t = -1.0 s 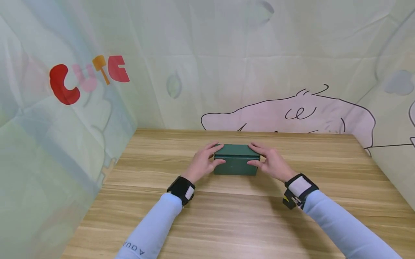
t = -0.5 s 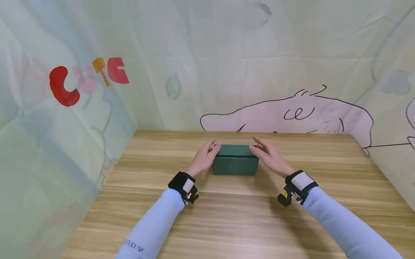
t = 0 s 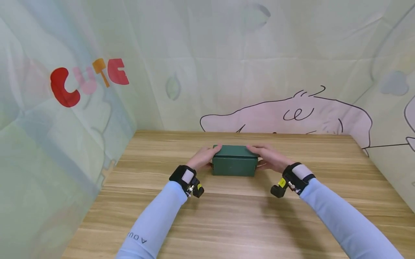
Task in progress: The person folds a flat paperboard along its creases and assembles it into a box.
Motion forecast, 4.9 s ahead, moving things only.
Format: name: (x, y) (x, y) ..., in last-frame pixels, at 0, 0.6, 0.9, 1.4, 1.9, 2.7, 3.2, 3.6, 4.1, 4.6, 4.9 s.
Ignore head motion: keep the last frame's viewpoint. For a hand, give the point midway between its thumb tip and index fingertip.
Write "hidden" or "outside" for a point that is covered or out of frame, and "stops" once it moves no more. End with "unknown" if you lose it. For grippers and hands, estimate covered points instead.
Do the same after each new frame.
left hand: (225, 149) (224, 149) (225, 150) (224, 150) (222, 150) (220, 153) (224, 155) (226, 152) (225, 154) (224, 159) (224, 161)
right hand: (252, 147) (252, 150) (252, 150) (252, 150) (253, 149) (251, 155) (251, 155) (252, 152) (252, 153) (250, 158) (251, 160)

